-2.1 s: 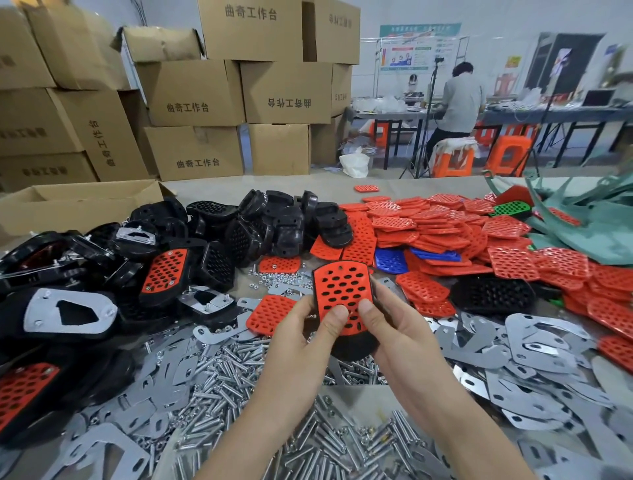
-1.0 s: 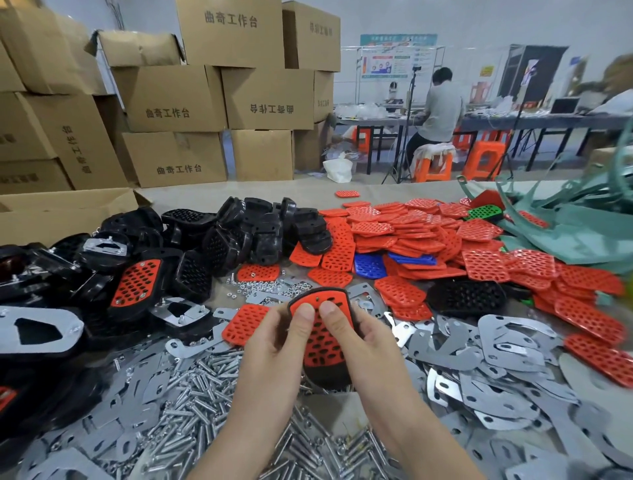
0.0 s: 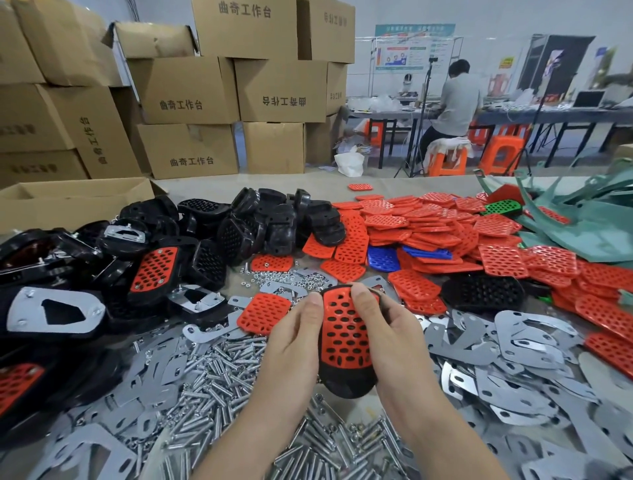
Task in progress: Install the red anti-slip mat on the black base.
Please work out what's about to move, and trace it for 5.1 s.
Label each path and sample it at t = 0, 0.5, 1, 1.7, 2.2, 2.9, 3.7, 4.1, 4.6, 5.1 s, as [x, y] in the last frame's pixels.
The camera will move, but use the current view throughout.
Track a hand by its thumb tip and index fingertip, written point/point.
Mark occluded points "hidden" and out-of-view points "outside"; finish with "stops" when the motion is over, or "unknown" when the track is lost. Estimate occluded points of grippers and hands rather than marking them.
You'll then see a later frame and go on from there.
red perforated mat: [346, 329] [347, 328] [358, 339] [256, 269] [247, 280] stops
black plastic base: [347, 348] [348, 344] [349, 318] [341, 245] [349, 261] stops
red perforated mat: [264, 313] [264, 313] [264, 313] [264, 313] [262, 310] [250, 266] [331, 308] [341, 311] [323, 298] [294, 297]
black plastic base: hidden hidden hidden hidden [319, 221] [330, 247] [387, 317] [380, 313] [372, 310] [367, 313]
left hand: [314, 296]/[346, 299] [338, 314]/[334, 291] [373, 354]/[354, 318] [252, 271]/[245, 268] [275, 311]/[252, 297] [257, 262]/[266, 262] [328, 319]/[325, 296] [332, 322]/[338, 299] [310, 309]/[307, 291] [298, 310]/[284, 293]
right hand: [362, 289]/[338, 293] [349, 293]/[341, 290] [370, 295]/[343, 291] [368, 228]/[355, 227] [287, 218]/[297, 224] [353, 230]/[319, 246] [397, 288]/[353, 288] [394, 292]/[348, 289] [390, 290]/[352, 282] [385, 294]/[351, 286]

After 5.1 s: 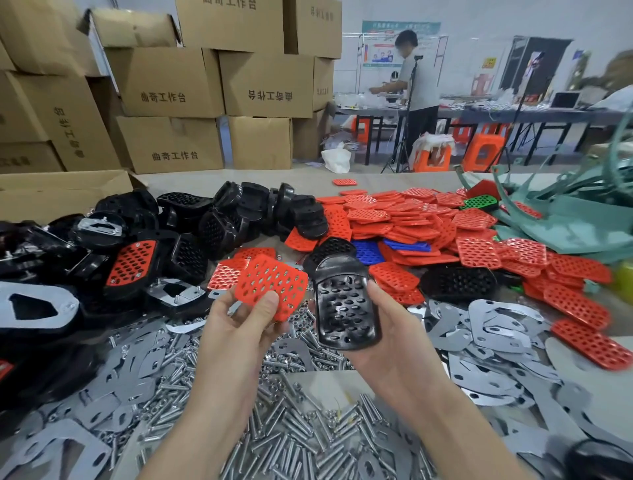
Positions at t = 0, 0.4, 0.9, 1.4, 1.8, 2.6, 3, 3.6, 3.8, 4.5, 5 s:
red perforated mat: [271, 287] [300, 306] [304, 303] [315, 306] [315, 308] [310, 308] [311, 302] [306, 295] [315, 300] [315, 307] [304, 315]
black plastic base: [345, 302] [369, 298] [364, 295] [353, 307] [342, 314] [338, 315] [333, 312] [313, 318] [318, 324] [319, 328] [308, 335]
left hand: [276, 300]/[263, 284] [300, 311]/[302, 302] [301, 304]/[300, 294] [315, 308]/[306, 294] [314, 308]/[304, 294] [310, 307]/[291, 287] [315, 302]/[308, 297] [308, 296]/[312, 297] [309, 303]/[316, 306] [314, 311]/[326, 308] [301, 306]/[312, 293]
right hand: [362, 283]/[329, 276] [359, 285]/[370, 269] [373, 298]/[369, 273] [355, 308]/[353, 279] [347, 316]/[338, 287] [333, 306]/[335, 287] [341, 294]/[335, 285] [321, 315]/[318, 289] [319, 310]/[310, 303] [331, 301]/[315, 306] [313, 304]/[299, 302]

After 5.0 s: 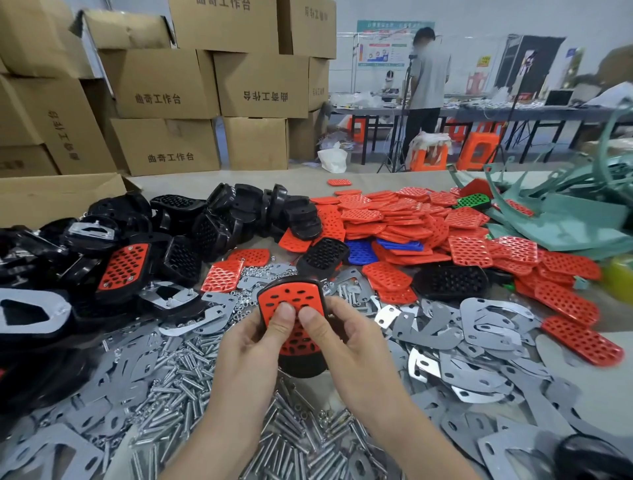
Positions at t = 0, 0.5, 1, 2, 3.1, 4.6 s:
red perforated mat: [294, 317] [302, 326] [305, 325] [299, 338] [302, 300] [343, 281]
black plastic base: [298, 336] [304, 346] [305, 344] [302, 357] [304, 318] [339, 294]
left hand: [290, 308]/[302, 294] [297, 304]/[316, 305] [299, 306]/[320, 304] [286, 300]/[302, 301] [272, 288]/[305, 299] [303, 291]/[302, 284]
right hand: [303, 305]/[290, 303] [334, 287]/[310, 282] [334, 288]/[302, 298] [315, 303]/[298, 300] [314, 315]/[306, 311] [330, 319]/[329, 283]

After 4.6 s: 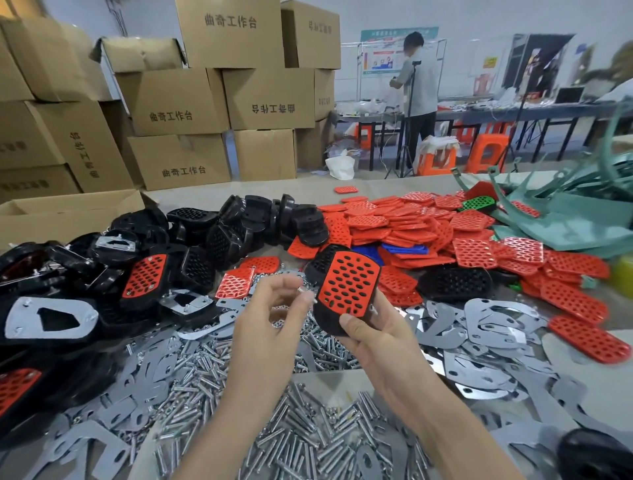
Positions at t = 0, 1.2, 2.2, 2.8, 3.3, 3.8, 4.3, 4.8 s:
red perforated mat: [348, 284] [333, 294] [333, 288] [330, 291] [333, 287] [331, 289] [329, 296] [356, 286]
black plastic base: [345, 297] [332, 306] [332, 300] [330, 301] [332, 298] [331, 301] [329, 307] [354, 299]
silver screw: [307, 293] [307, 313] [306, 311] [307, 311] [308, 309] [307, 311] [309, 312] [312, 317]
left hand: [310, 294]/[308, 287] [310, 313]/[301, 323] [311, 314]/[306, 317] [313, 318]/[307, 319] [314, 317]/[305, 310] [317, 324]/[312, 304] [312, 314]/[320, 302] [273, 300]/[276, 285]
right hand: [337, 321]/[335, 286] [323, 326]/[324, 295] [328, 320]/[324, 290] [327, 323]/[317, 300] [329, 318]/[321, 293] [329, 319]/[320, 295] [323, 322]/[318, 297] [329, 307]/[343, 281]

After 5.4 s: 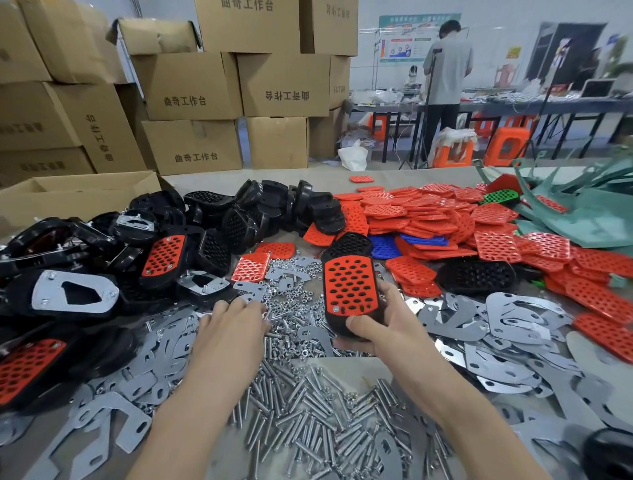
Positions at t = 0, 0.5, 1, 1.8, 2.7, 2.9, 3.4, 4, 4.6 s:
red perforated mat: [350, 285] [333, 284] [327, 279] [324, 279] [314, 286] [307, 283] [351, 274] [353, 278] [332, 296]
black plastic base: [352, 298] [335, 296] [330, 291] [329, 289] [319, 296] [313, 292] [353, 286] [355, 288] [337, 304]
silver screw: [335, 309] [321, 309] hidden hidden hidden hidden [339, 300] [348, 305] [332, 327]
silver screw: hidden [305, 290] [342, 307] hidden hidden hidden hidden hidden hidden
left hand: [264, 312]/[262, 299] [296, 282]/[300, 274] [338, 310]/[341, 300] [339, 315]/[346, 306] [333, 315]/[339, 309] [333, 309]/[325, 299] [268, 298]/[269, 297] [288, 309]/[296, 308] [301, 286]/[306, 281]
right hand: [345, 320]/[351, 283] [344, 312]/[332, 279] [338, 309]/[324, 275] [343, 317]/[327, 271] [338, 322]/[327, 269] [330, 321]/[320, 271] [362, 296]/[358, 271] [367, 291]/[360, 270] [341, 303]/[335, 280]

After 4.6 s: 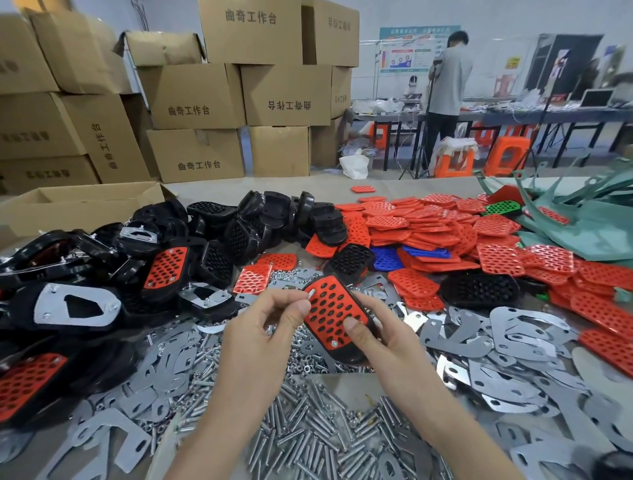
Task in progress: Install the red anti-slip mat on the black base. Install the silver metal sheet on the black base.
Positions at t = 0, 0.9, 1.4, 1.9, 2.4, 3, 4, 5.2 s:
red perforated mat: [334, 312] [318, 323] [324, 322] hidden hidden hidden hidden hidden
black plastic base: [340, 320] [325, 329] [329, 331] [380, 310] [383, 320] [376, 324] [342, 349] [459, 298]
silver screw: [334, 343] [320, 355] [357, 335] [388, 319] [397, 336] [394, 342] hidden [472, 316]
silver screw: hidden hidden hidden [358, 323] [364, 327] [361, 334] [328, 373] [440, 295]
silver screw: [311, 294] hidden hidden [369, 271] [389, 281] [381, 284] [330, 308] [478, 267]
left hand: [304, 302]/[308, 297] [293, 298]/[294, 285] [302, 292]/[303, 298] [299, 326]/[300, 333] [306, 350]/[311, 349] [305, 343]/[321, 335] [329, 311]/[327, 308] [429, 376]/[411, 351]
right hand: [344, 319]/[338, 295] [330, 335]/[322, 302] [307, 358]/[322, 285] [379, 298]/[359, 296] [380, 302]/[363, 295] [373, 303]/[356, 293] [332, 326]/[321, 309] [455, 292]/[445, 270]

